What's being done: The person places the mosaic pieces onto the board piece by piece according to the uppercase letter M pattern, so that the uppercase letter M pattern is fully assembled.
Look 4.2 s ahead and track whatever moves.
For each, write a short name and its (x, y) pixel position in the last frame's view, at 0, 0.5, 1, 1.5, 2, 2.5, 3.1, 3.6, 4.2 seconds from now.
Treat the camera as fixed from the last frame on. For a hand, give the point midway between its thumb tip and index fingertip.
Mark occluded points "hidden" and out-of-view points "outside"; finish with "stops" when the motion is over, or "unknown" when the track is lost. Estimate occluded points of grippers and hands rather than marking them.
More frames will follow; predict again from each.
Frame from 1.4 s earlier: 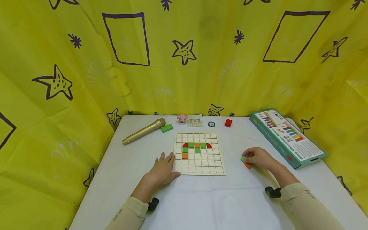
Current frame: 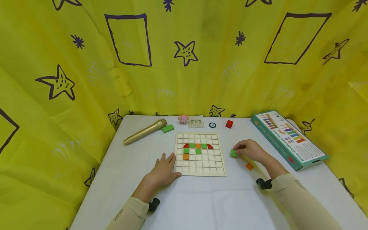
green square mosaic piece: (233, 154) (225, 151) (218, 150) (213, 151) stops
right hand: (237, 152) (229, 149) (222, 148) (217, 149) (215, 150) (215, 151) (221, 149) (232, 149) (243, 156)

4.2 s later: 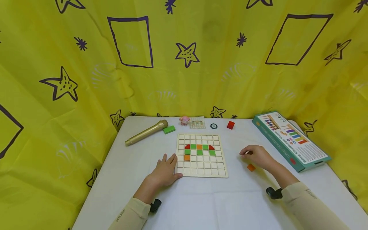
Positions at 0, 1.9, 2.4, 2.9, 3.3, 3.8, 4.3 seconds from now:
orange square mosaic piece: (251, 167) (252, 167) (245, 161) (237, 157) (229, 156) (221, 155) (215, 156)
right hand: (244, 157) (256, 167) (249, 160) (240, 156) (233, 155) (225, 154) (220, 154)

